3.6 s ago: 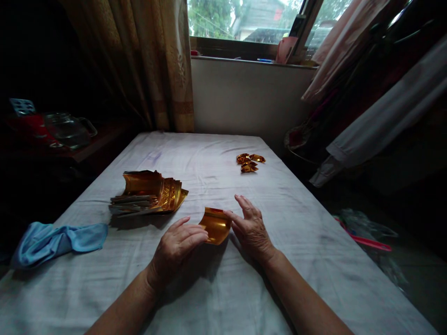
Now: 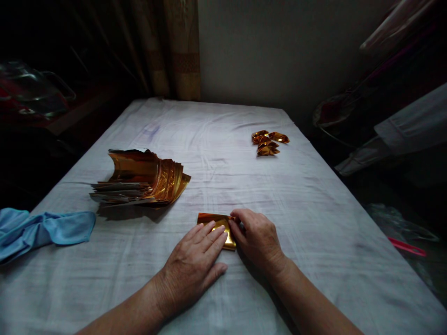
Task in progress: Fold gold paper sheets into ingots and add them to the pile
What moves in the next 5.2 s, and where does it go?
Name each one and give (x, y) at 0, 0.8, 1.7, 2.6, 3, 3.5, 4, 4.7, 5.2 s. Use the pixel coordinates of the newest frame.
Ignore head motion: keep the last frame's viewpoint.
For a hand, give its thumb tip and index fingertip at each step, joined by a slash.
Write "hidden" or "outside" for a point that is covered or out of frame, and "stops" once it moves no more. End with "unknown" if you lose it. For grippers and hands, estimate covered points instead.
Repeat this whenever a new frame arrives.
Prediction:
left hand: (225, 263)/(229, 235) (225, 262)/(229, 236) (226, 262)/(230, 232) (223, 258)/(227, 232) (219, 257)/(225, 239) (199, 258)/(211, 246) (199, 260)/(211, 247) (201, 261)/(210, 248) (219, 275)/(221, 251)
right hand: (233, 219)/(231, 219) (233, 219)/(232, 219) (233, 216)/(228, 217) (234, 214)/(231, 210) (231, 247)/(222, 241) (225, 259)/(222, 240) (212, 272)/(218, 243) (236, 262)/(235, 232) (226, 272)/(223, 239)

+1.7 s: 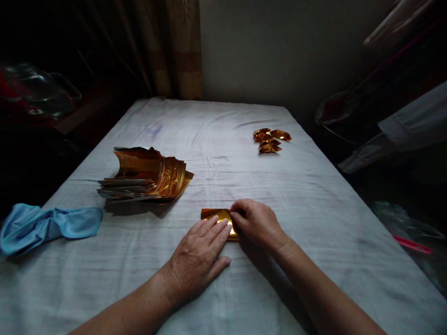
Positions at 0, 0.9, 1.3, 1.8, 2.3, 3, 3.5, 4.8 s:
left hand: (229, 256)/(232, 228) (226, 253)/(229, 227) (222, 252)/(227, 234) (202, 253)/(214, 241) (202, 255)/(213, 242) (204, 255)/(212, 243) (222, 268)/(224, 245) (220, 242)/(220, 217)
right hand: (235, 212)/(230, 214) (236, 210)/(233, 206) (234, 242)/(224, 237) (228, 253)/(224, 235) (215, 267)/(220, 239) (239, 256)/(237, 228) (229, 266)/(225, 235) (228, 265)/(226, 234)

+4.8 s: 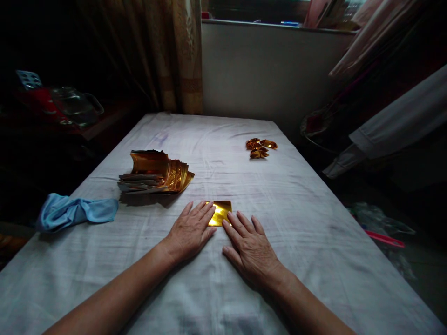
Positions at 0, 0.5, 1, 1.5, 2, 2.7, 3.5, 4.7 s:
left hand: (216, 228)/(217, 209) (208, 225)/(214, 208) (204, 223)/(212, 211) (212, 225)/(210, 223) (215, 224)/(210, 223) (213, 221)/(210, 222) (212, 216)/(213, 215) (206, 213)/(199, 220)
right hand: (223, 246)/(221, 223) (210, 239)/(212, 210) (224, 231)/(220, 219) (223, 226)/(220, 224) (224, 224)/(222, 224) (226, 220)/(224, 222) (225, 214)/(222, 214) (230, 211)/(234, 218)

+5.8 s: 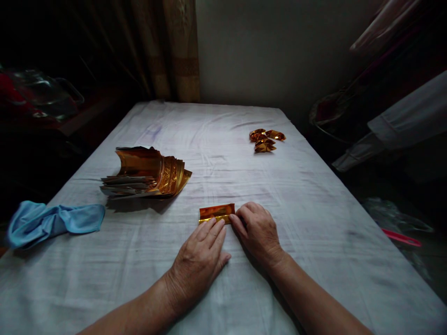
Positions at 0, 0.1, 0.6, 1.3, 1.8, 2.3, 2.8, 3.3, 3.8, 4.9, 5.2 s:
left hand: (227, 252)/(229, 229) (228, 252)/(227, 229) (228, 253)/(227, 229) (227, 252)/(227, 228) (226, 252)/(227, 227) (212, 251)/(213, 226) (207, 251)/(209, 225) (205, 248)/(208, 226) (228, 253)/(223, 223) (207, 224)/(207, 219) (207, 219)/(207, 207)
right hand: (232, 213)/(237, 221) (232, 213)/(238, 221) (232, 213)/(238, 221) (235, 211)/(237, 215) (228, 240)/(222, 219) (226, 243)/(224, 219) (213, 248)/(211, 220) (228, 242)/(226, 218) (228, 241)/(226, 217) (242, 236)/(240, 214) (242, 236)/(241, 214)

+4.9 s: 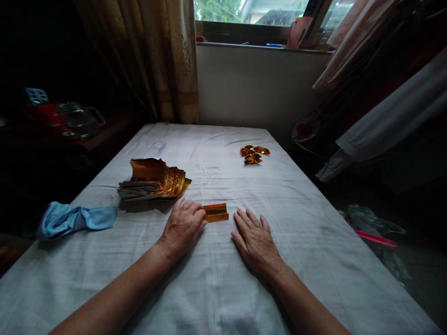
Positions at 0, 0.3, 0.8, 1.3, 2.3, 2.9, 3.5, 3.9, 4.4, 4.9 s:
gold foil paper sheet with white back: (214, 212) (214, 213) (216, 219) (214, 223) (220, 219) (220, 217) (219, 213) stops
left hand: (204, 221)/(205, 218) (204, 218)/(204, 207) (210, 220)/(207, 221) (209, 215)/(203, 200) (218, 240)/(221, 223) (217, 235)/(221, 224) (207, 219)/(207, 220) (205, 219)/(206, 211) (222, 234)/(228, 221) (232, 252)/(232, 223)
right hand: (234, 232)/(232, 214) (234, 232)/(233, 214) (233, 225)/(230, 206) (224, 212)/(222, 216) (236, 214)/(233, 210) (236, 229)/(230, 224) (234, 220)/(230, 221) (234, 216)/(231, 221) stops

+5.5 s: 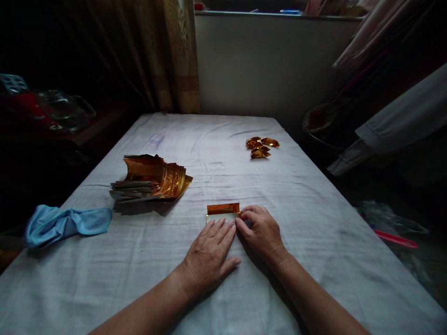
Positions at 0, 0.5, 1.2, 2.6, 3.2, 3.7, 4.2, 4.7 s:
gold foil paper sheet with white back: (223, 213) (225, 219) (225, 221) (215, 225) (210, 227) (210, 227) (214, 211) (216, 208)
left hand: (239, 261)/(239, 228) (215, 226)/(218, 215) (217, 227)/(219, 223) (205, 213)/(202, 210) (200, 211)/(198, 203) (200, 212)/(199, 203) (193, 214)/(200, 215) (202, 223)/(212, 223)
right hand: (238, 217)/(238, 223) (248, 210)/(240, 224) (242, 217)/(238, 215) (235, 222)/(232, 219) (230, 235)/(221, 215) (234, 229)/(225, 216) (232, 224)/(231, 204) (238, 219)/(236, 201)

